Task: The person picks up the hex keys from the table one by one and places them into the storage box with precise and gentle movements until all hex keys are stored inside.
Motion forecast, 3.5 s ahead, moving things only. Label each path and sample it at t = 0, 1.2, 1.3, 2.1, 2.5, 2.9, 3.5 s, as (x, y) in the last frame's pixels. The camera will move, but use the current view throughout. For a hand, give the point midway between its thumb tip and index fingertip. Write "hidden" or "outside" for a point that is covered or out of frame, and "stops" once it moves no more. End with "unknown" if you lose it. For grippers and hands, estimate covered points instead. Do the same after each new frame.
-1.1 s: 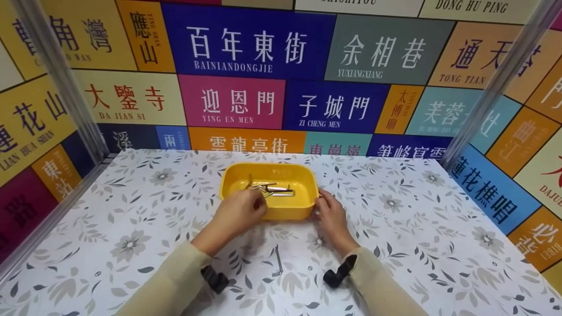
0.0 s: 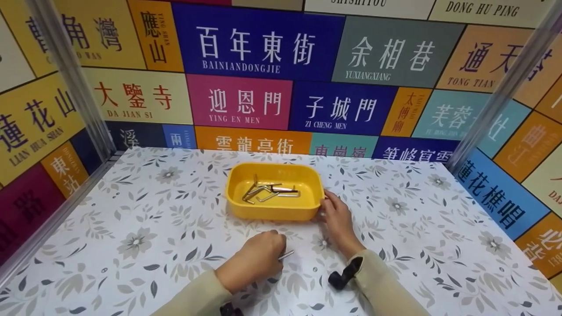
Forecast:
silver L-shaped hex key: (285, 255) hidden hidden (285, 190) (286, 190) (287, 199) (289, 196)
left hand: (281, 256) (287, 250) (289, 247) (296, 191) stops

